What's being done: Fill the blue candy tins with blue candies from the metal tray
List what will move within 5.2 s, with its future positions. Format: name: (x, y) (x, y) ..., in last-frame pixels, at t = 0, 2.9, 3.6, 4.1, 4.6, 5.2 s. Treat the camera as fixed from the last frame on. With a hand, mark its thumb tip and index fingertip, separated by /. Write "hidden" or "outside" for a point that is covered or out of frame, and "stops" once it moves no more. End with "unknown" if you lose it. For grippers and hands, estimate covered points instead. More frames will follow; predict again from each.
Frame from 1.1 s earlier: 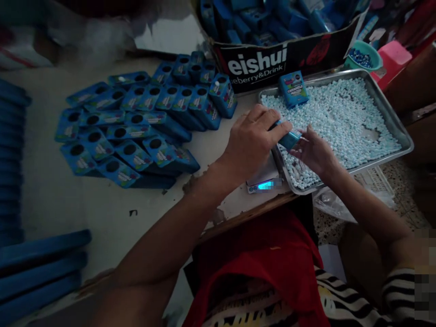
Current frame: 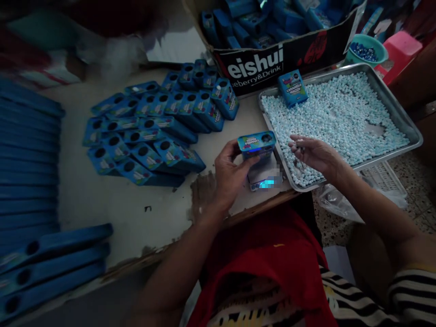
blue candy tin: (257, 145) (252, 158) stops
right hand: (293, 142)/(292, 137) (292, 138)/(293, 139) (288, 143)/(286, 142) (289, 151)/(286, 149) (292, 147)/(288, 146) (278, 144)/(286, 141)

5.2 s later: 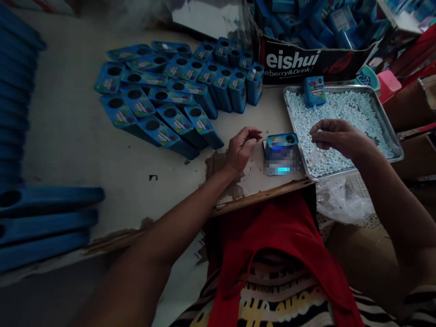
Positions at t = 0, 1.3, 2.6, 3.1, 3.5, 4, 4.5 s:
blue candy tin: (281, 144) (278, 144) hidden (57, 185) stops
blue candy tin: (203, 126) (203, 126) (234, 128) (281, 144) stops
left hand: (256, 139)/(260, 134) (286, 154)/(281, 131) unknown
right hand: (306, 136)/(312, 135) (310, 145)/(313, 145) (246, 125)/(246, 124) (288, 146)/(290, 141) (319, 148)/(332, 129) (322, 135)/(325, 136) (317, 136)/(323, 138)

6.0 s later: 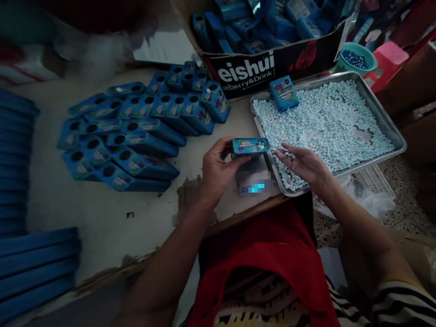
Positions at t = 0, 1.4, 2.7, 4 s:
blue candy tin: (250, 148) (243, 162) (246, 164) (247, 163)
left hand: (253, 155)/(242, 142) (214, 179)/(197, 162) (250, 171)/(235, 157) (222, 187)/(209, 173)
right hand: (286, 149)/(285, 143) (298, 152)/(300, 146) (288, 152)/(284, 147) (296, 149)/(301, 146)

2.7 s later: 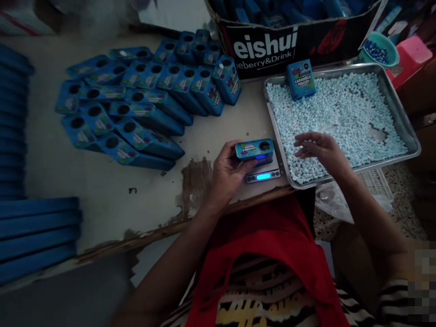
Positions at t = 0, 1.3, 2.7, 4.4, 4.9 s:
blue candy tin: (255, 151) (257, 150) outside hidden (26, 191)
left hand: (258, 158)/(244, 142) (228, 172)/(216, 155) (3, 145)/outside unknown
right hand: (299, 143)/(295, 138) (308, 141)/(313, 139) (246, 135)/(251, 131) (289, 129)/(285, 119) (287, 129)/(285, 125)

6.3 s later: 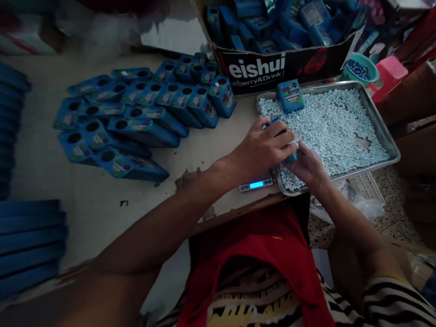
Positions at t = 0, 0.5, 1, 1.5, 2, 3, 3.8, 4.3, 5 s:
blue candy tin: (283, 141) (281, 143) (278, 149) (246, 164) (249, 162) (249, 162) (254, 158) (196, 168) outside
blue candy tin: (125, 166) (125, 166) (125, 166) (125, 166) (125, 166) (125, 166) (125, 166) (125, 166) (154, 161)
left hand: (287, 147)/(293, 151) (279, 148)/(288, 149) (266, 149)/(270, 141) (249, 174)/(233, 159) (197, 191)/(184, 179) (234, 184)/(214, 162) (249, 163)/(260, 155) (186, 176)/(165, 156) outside
right hand: (295, 138)/(288, 142) (293, 142)/(287, 140) (291, 140)/(289, 142) (290, 152)/(291, 147) (300, 145)/(300, 142) (284, 134)/(292, 137) (274, 141)/(269, 152) (280, 146)/(280, 138) (158, 151)/(164, 156)

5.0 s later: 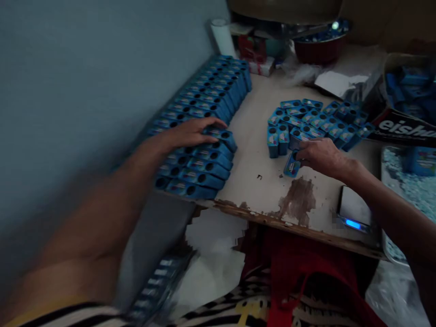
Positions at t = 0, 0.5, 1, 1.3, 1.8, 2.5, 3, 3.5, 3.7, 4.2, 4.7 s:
blue candy tin: (221, 137) (234, 149) stops
blue candy tin: (294, 163) (360, 201) (364, 201) (364, 201) (364, 201) (365, 201) (400, 193) (376, 191) (359, 202) (367, 203) (367, 203)
left hand: (220, 136)/(224, 129) (265, 177)/(262, 162) (261, 194)/(264, 194) (278, 197)/(283, 194) (297, 196)/(307, 193) (354, 213)/(362, 189) (404, 206)/(403, 211) (370, 195)/(367, 183) (358, 209)/(350, 192) (315, 190)/(309, 181) (332, 200)/(333, 190)
right hand: (302, 159)/(300, 163) (369, 209)/(369, 211) (378, 229)/(389, 204) (384, 200)/(386, 199) (398, 217)/(407, 222) (415, 200)/(404, 200) (415, 197)/(385, 197) (409, 192)/(389, 194) (430, 199)/(401, 198) (387, 217)/(386, 210) (413, 218)/(414, 216)

